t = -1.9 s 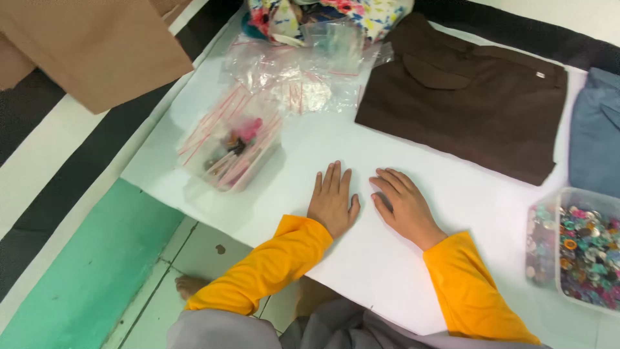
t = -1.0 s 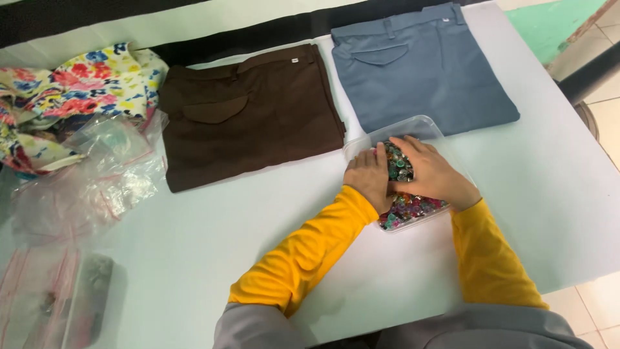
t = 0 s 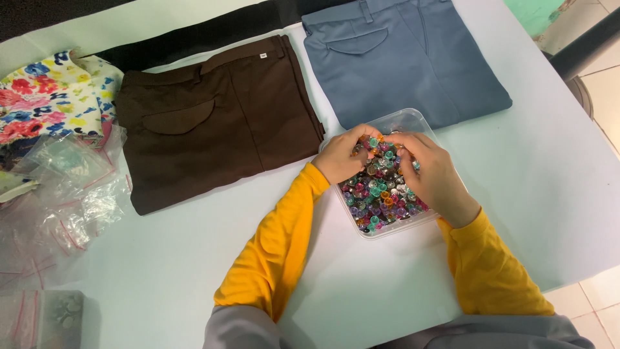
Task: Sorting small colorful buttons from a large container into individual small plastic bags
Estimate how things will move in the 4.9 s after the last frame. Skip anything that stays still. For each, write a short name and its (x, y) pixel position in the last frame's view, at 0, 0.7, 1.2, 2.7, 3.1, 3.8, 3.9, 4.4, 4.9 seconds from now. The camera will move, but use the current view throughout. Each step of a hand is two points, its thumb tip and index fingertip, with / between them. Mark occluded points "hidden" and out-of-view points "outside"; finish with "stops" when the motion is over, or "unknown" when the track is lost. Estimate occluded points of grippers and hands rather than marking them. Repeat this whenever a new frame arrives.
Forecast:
left hand: (363, 149)/(377, 136) (364, 185)/(362, 154) (358, 165)/(361, 156) (366, 169)/(376, 163) (367, 172)/(370, 166) (367, 169)/(363, 169) (368, 164)/(367, 165) (372, 174)/(367, 171) (345, 168)/(340, 166)
right hand: (402, 150)/(385, 138) (377, 198)/(378, 152) (390, 162)/(383, 150) (390, 186)/(392, 177) (391, 182)/(390, 176) (396, 175)/(388, 170) (395, 175)/(387, 172) (392, 176)/(379, 173) (358, 187)/(359, 185)

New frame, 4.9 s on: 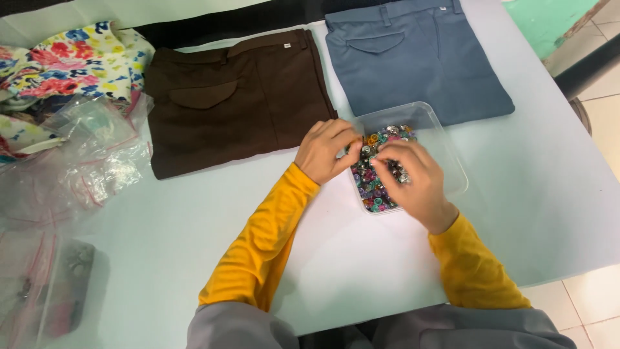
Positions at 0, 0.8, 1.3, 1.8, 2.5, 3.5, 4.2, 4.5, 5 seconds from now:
left hand: (362, 144)/(358, 143) (273, 186)/(274, 182) (275, 186)/(271, 183) (273, 188)/(270, 176) (379, 171)/(381, 151) (369, 134)/(387, 127) (354, 176)/(357, 186) (361, 173)/(356, 168) (366, 147)/(369, 141)
right hand: (374, 160)/(376, 156) (283, 189)/(281, 181) (285, 184)/(285, 175) (281, 187)/(282, 173) (386, 157)/(386, 128) (413, 145)/(401, 129) (391, 156)/(377, 140) (394, 154)/(386, 145) (393, 152)/(390, 138)

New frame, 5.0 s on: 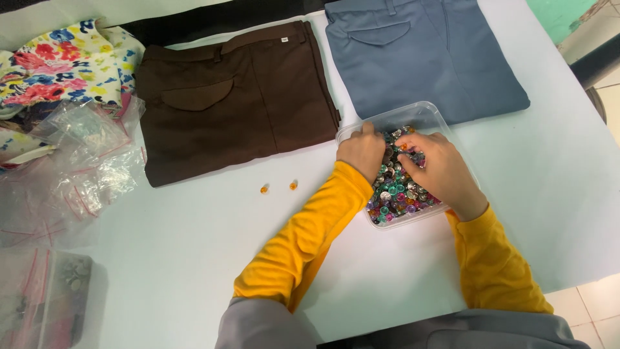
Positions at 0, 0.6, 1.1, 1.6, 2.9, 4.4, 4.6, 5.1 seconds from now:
small orange button: hidden hidden (277, 230) (236, 202) stops
left hand: (370, 150)/(373, 144) (386, 143)/(382, 143) (234, 200)/(237, 192) (215, 216)/(216, 209) (236, 209)/(234, 196) (383, 180)/(375, 160) (375, 166)/(368, 149) (367, 156)/(367, 157)
right hand: (400, 159)/(397, 144) (407, 145)/(405, 137) (276, 235)/(268, 225) (236, 206)/(237, 199) (257, 204)/(257, 189) (394, 156)/(376, 140) (389, 155)/(374, 143) (392, 157)/(387, 154)

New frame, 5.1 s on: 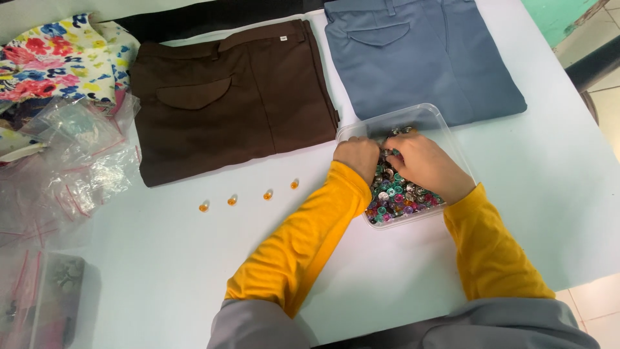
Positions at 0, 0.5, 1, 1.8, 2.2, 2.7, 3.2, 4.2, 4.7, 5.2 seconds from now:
small orange button: hidden hidden (373, 150) (375, 142) (324, 177) (294, 200) (271, 217) stops
small orange button: hidden hidden (383, 165) (381, 156) (379, 150) (296, 211) (297, 203) stops
left hand: (365, 156)/(365, 157) (372, 145)/(370, 146) (376, 157)/(372, 143) (375, 148)/(383, 142) (328, 182)/(330, 159) (269, 221)/(271, 211) (275, 223)/(272, 214) (361, 191)/(369, 182) (361, 164)/(363, 173) (368, 169)/(368, 173)
right hand: (391, 157)/(386, 154) (401, 148)/(396, 142) (391, 171)/(385, 163) (395, 143)/(408, 160) (381, 155)/(372, 146) (289, 219)/(286, 215) (285, 211)/(289, 204) (381, 152)/(376, 141) (389, 167)/(377, 160) (396, 160)/(387, 147)

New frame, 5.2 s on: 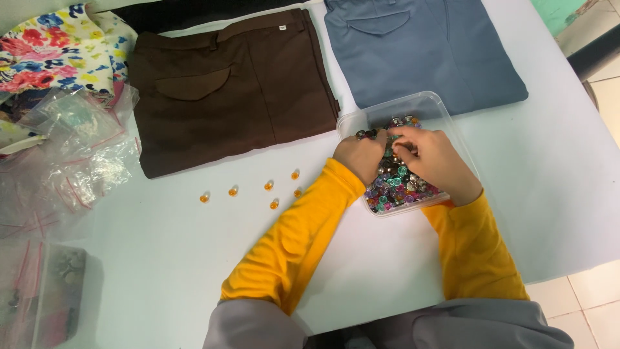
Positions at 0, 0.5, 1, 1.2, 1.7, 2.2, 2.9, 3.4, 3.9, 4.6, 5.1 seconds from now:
left hand: (370, 159)/(370, 164) (394, 190)/(383, 140) (390, 162)/(391, 137) (402, 146)/(402, 125) (391, 156)/(399, 128) (385, 148)/(392, 143) (393, 139)/(395, 125) (374, 159)/(374, 160) (367, 143)/(370, 154) (371, 153)/(368, 155) (373, 136)/(388, 132)
right hand: (399, 149)/(389, 136) (387, 185)/(387, 137) (407, 155)/(400, 137) (419, 138)/(416, 117) (417, 146)/(407, 126) (414, 165)/(405, 143) (409, 141)/(401, 120) (403, 141)/(392, 130) (425, 154)/(424, 144) (414, 143)/(394, 126) (428, 135)/(402, 120)

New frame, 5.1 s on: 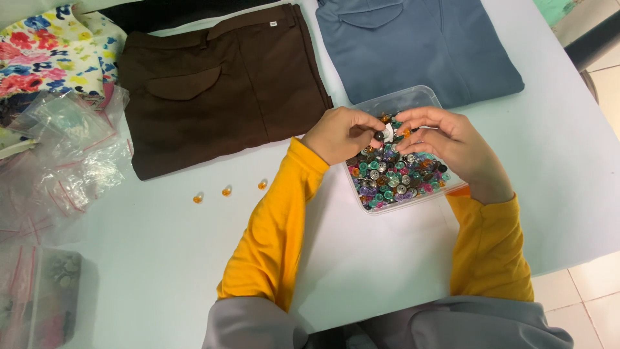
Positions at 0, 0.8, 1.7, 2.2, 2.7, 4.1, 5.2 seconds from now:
small orange button: hidden hidden (323, 178) (188, 228) hidden (202, 222) (202, 222)
small orange button: (406, 133) (401, 152) (380, 154) (270, 225) hidden (234, 216) (234, 216)
left hand: (368, 135)/(384, 130) (363, 161)/(366, 164) (323, 183)/(331, 168) (194, 234)/(190, 218) (202, 232)/(205, 222) (307, 219)/(316, 203) (383, 159)/(382, 126)
right hand: (425, 133)/(398, 118) (392, 159)/(390, 144) (384, 165)/(371, 153) (265, 230)/(259, 229) (226, 225)/(221, 223) (336, 189)/(327, 179) (405, 136)/(411, 117)

